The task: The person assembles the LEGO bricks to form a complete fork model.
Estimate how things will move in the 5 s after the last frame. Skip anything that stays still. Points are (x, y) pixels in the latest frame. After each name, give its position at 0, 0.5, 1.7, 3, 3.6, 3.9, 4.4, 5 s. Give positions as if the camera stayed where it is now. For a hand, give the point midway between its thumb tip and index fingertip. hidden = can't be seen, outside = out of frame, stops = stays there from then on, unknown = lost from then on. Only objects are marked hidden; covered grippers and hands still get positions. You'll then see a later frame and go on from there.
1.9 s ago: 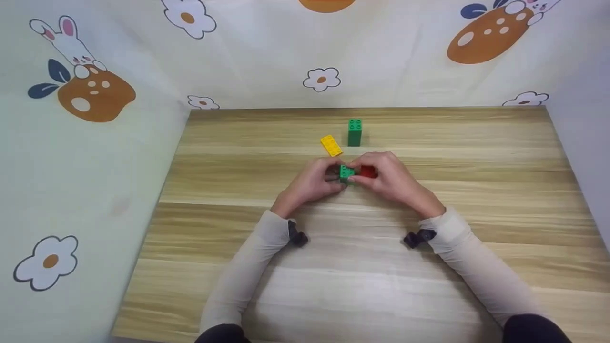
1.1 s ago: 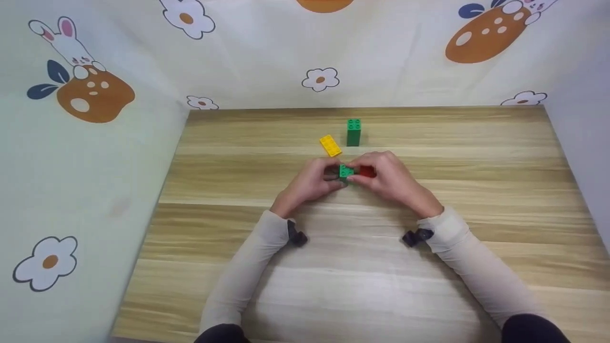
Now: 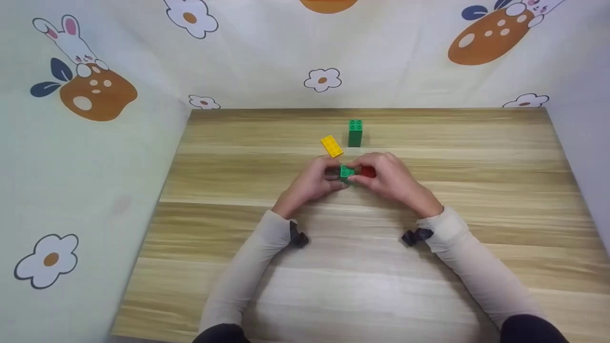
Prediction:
flat yellow LEGO plate: (332, 146) (332, 146) (332, 146) (337, 153) (345, 160) (344, 162) (356, 174) (363, 177)
left hand: (344, 184) (345, 183) (344, 182) (329, 154) (334, 165) (333, 169) (343, 175) (348, 171)
right hand: (344, 177) (345, 177) (382, 186) (382, 186) (381, 183) (380, 180) (388, 173) (387, 173)

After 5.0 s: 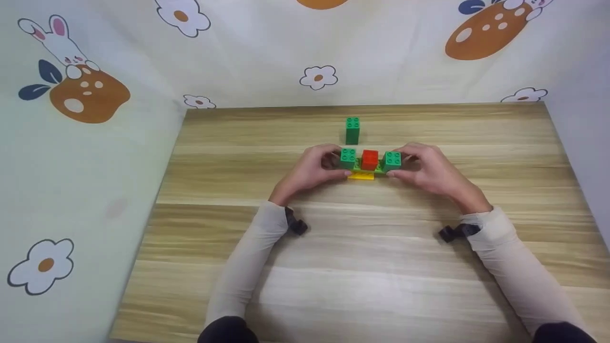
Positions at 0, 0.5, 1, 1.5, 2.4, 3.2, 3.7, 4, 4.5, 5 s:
left hand: (346, 169) (340, 170) (339, 172) (339, 172) (342, 179) (344, 177) (344, 177) (347, 176) (352, 175) (336, 140)

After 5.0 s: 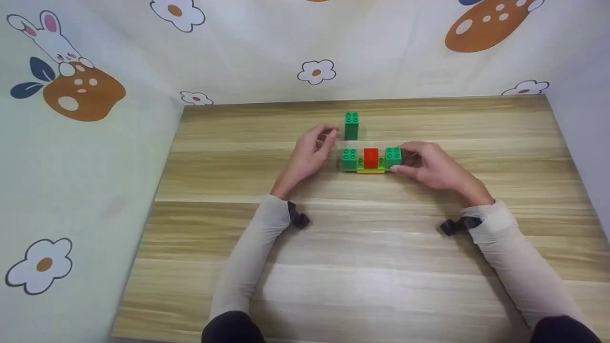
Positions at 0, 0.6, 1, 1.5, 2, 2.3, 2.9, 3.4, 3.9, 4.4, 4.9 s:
green and red LEGO fork head: (371, 159) (369, 161) (370, 156) (375, 150) (380, 142) (381, 136) (381, 132) (379, 136) stops
flat yellow LEGO plate: (371, 171) (370, 173) (370, 169) (373, 162) (377, 154) stops
tall green LEGO block: (351, 126) (352, 125) (353, 127) (350, 130) (345, 134) (351, 143) (370, 156) stops
left hand: (335, 135) (344, 127) (346, 129) (343, 129) (338, 133) (343, 144) (360, 158) (362, 160) (350, 143) stops
right hand: (387, 169) (386, 169) (387, 166) (392, 161) (397, 152) (398, 147) stops

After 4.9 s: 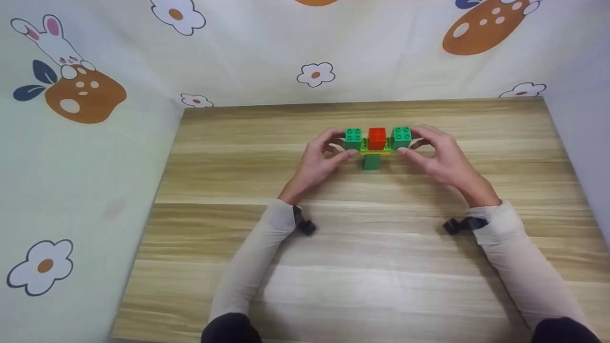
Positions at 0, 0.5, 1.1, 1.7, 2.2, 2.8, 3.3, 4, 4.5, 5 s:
tall green LEGO block: (372, 160) (372, 160) (373, 160) (373, 161) (373, 161) (373, 165) (374, 169) (373, 171) (374, 173) (373, 177)
right hand: (395, 146) (394, 147) (396, 148) (396, 149) (396, 148) (400, 133) (398, 135) (395, 143) (394, 148) (392, 153)

